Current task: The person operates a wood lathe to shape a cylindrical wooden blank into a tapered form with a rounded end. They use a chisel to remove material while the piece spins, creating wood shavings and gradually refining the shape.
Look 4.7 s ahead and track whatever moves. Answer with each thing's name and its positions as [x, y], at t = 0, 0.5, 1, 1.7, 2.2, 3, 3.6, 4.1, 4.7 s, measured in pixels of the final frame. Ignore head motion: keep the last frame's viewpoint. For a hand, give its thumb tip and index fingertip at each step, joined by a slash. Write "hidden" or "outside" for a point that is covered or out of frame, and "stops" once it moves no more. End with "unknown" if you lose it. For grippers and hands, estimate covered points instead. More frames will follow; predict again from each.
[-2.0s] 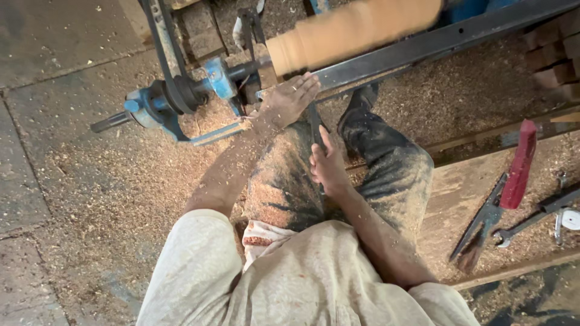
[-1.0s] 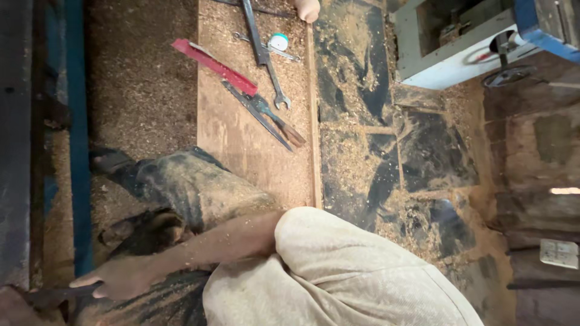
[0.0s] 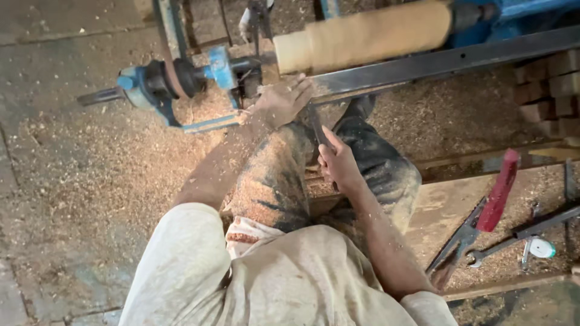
narrow dark metal turning chisel: [321, 136] [311, 133] [324, 132] [315, 130] [307, 132] [307, 132] [318, 126] [294, 145] [308, 140]
left hand: [300, 100]/[311, 85] [302, 100]/[317, 86] [302, 99]/[315, 83] [302, 95]/[313, 80] [293, 97]/[306, 82] [295, 97]/[308, 83] [296, 102]/[301, 83] [274, 161]/[275, 140] [309, 147]/[307, 152]
right hand: [321, 147]/[322, 127] [305, 147]/[315, 128] [323, 146]/[324, 125] [314, 145]/[317, 125] [305, 146]/[309, 127] [305, 149]/[310, 128] [323, 141]/[320, 119] [300, 154]/[302, 135] [309, 163]/[307, 157]

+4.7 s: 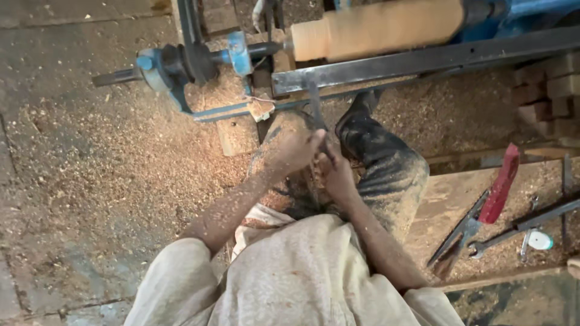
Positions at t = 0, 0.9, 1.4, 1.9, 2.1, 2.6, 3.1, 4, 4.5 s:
narrow dark metal turning chisel: [321, 129] [326, 122] [331, 117] [322, 123] [312, 123] [323, 120] [324, 115] [317, 119] [319, 119]
left hand: [322, 136]/[319, 141] [310, 94]/[321, 77] [306, 98]/[318, 76] [307, 107]/[314, 78] [302, 96]/[313, 74] [306, 92]/[314, 74] [307, 95]/[312, 69] [305, 98]/[314, 74] [305, 95]/[310, 69]
right hand: [322, 152]/[319, 147] [325, 134]/[330, 117] [336, 131]/[335, 111] [325, 133]/[326, 114] [309, 137]/[315, 120] [322, 131]/[324, 113] [327, 125]/[326, 108] [316, 132]/[323, 114] [320, 129]/[323, 111]

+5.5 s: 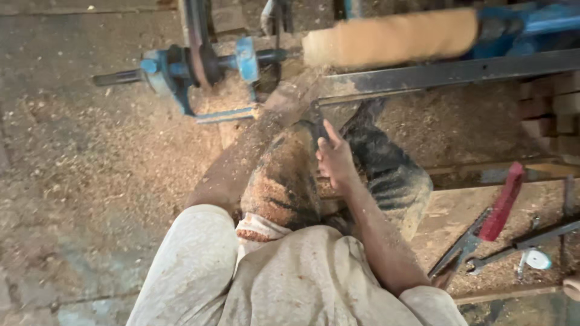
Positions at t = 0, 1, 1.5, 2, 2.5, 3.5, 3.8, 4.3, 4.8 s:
narrow dark metal turning chisel: [321, 131] [429, 219] hidden hidden hidden hidden hidden hidden hidden
wide flat chisel with wooden handle: [460, 254] [460, 254] [461, 257] [439, 239] [307, 134] [303, 125] [303, 124] [301, 122] [304, 125]
left hand: [311, 106]/[314, 74] [383, 169]/[373, 150] [365, 174]/[366, 155] [286, 124]/[278, 97] [300, 103]/[282, 86] [299, 88]/[294, 88] [298, 86]/[293, 85] stops
right hand: [318, 141]/[324, 122] [415, 247]/[419, 241] [443, 267]/[444, 269] [424, 240]/[423, 232] [302, 163]/[310, 152] [296, 152]/[304, 135] [294, 150]/[300, 133] [294, 145]/[298, 126] [296, 150]/[307, 131]

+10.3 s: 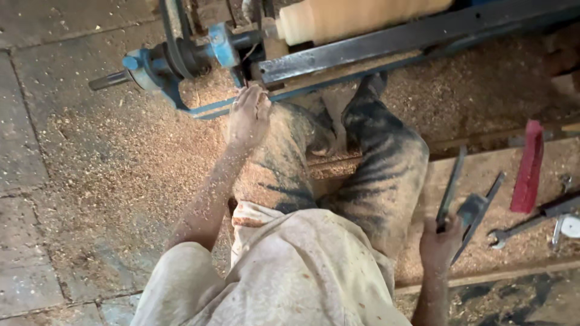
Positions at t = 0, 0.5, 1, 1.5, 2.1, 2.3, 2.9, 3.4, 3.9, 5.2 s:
narrow dark metal turning chisel: [449, 192] [305, 123] [314, 114] [320, 111] [310, 111] [313, 110] [322, 110] [323, 106] [321, 101] [328, 103]
left hand: [271, 104]/[262, 90] [289, 90]/[314, 77] [303, 84]/[314, 73] [303, 85]/[315, 72] [302, 82]/[313, 70] [302, 84]/[311, 70] [304, 81]/[314, 67] [305, 80]/[313, 65] [302, 80]/[310, 60] [309, 96]/[317, 79]
right hand: [427, 216]/[430, 214] [304, 133]/[303, 125] [312, 134]/[320, 114] [319, 128]/[324, 107] [308, 133]/[316, 113] [312, 130]/[320, 110] [323, 127]/[327, 105] [325, 122]/[328, 101] [325, 119]/[328, 98] [337, 122]/[334, 98]

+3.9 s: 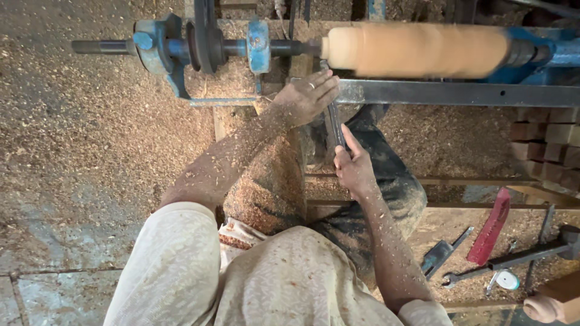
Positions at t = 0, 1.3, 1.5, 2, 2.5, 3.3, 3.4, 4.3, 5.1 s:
narrow dark metal turning chisel: [336, 130] [345, 136] [358, 157] [334, 147] [340, 141] [337, 139] stops
left hand: [323, 103]/[338, 86] [327, 123]/[341, 109] [344, 163]/[351, 152] [322, 119]/[347, 107] [329, 107]/[347, 96] [329, 105]/[348, 94] [330, 104]/[348, 93] [327, 103]/[349, 91] [325, 99]/[346, 89]
right hand: [336, 149]/[342, 127] [349, 158]/[352, 132] [379, 173]/[380, 151] [332, 166]/[325, 166] [340, 158]/[343, 138] [334, 155]/[341, 135] [337, 155]/[343, 135] [330, 154]/[340, 134] [335, 152]/[343, 132]

